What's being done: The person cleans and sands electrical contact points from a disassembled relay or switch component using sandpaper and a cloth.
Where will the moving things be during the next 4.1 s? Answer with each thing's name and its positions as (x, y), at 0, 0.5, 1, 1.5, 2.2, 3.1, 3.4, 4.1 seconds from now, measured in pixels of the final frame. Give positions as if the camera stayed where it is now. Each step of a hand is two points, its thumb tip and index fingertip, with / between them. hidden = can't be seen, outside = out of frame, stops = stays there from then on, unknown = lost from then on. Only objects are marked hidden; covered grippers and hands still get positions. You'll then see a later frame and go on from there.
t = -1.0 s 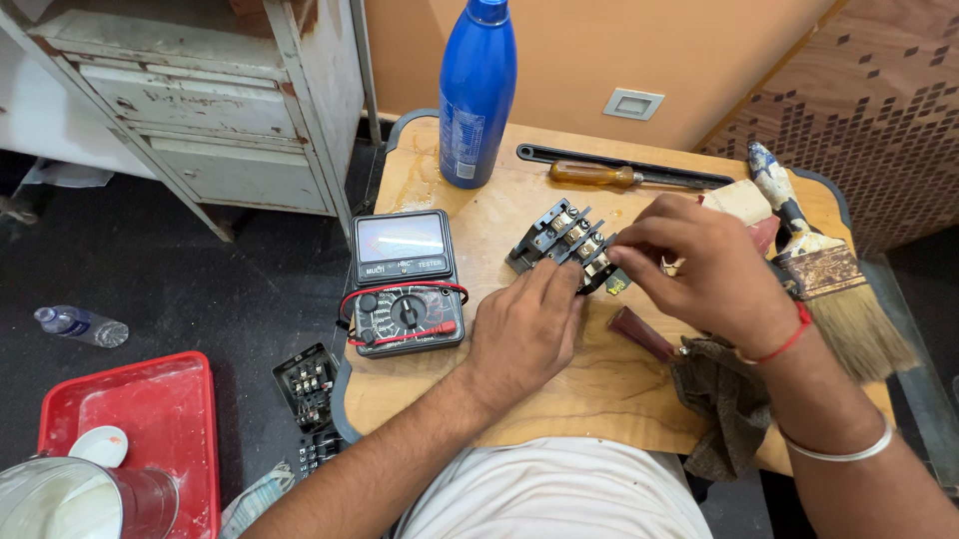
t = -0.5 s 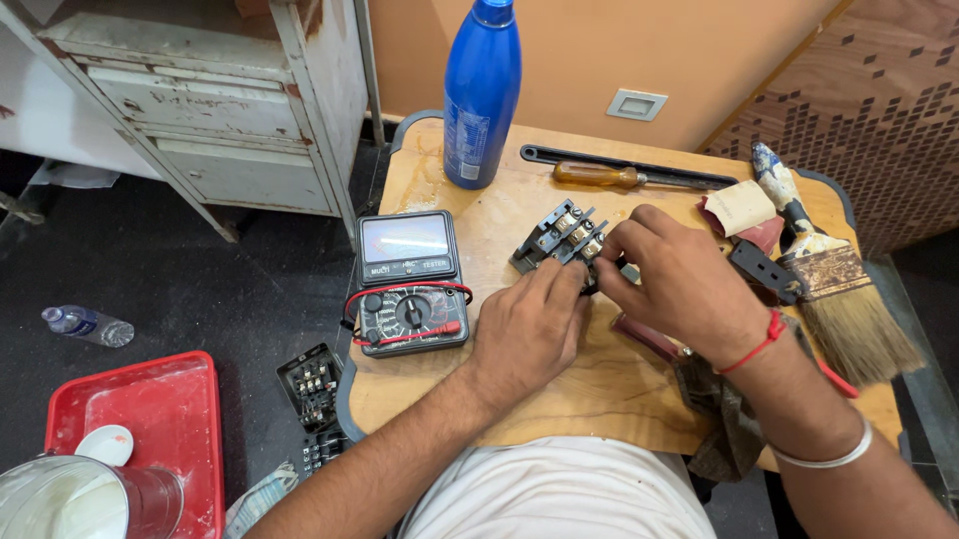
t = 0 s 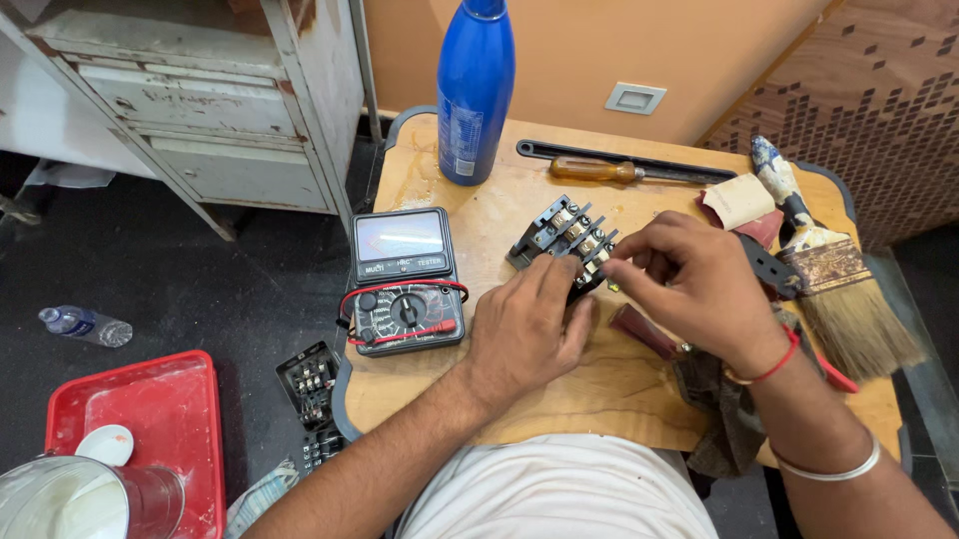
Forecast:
right hand: (616, 269)/(625, 259) (611, 264)/(607, 255) (608, 271)/(611, 259) (613, 258)/(611, 257) (631, 264)/(614, 254) (604, 265)/(610, 257) (606, 264)/(607, 265) (608, 259)/(621, 261)

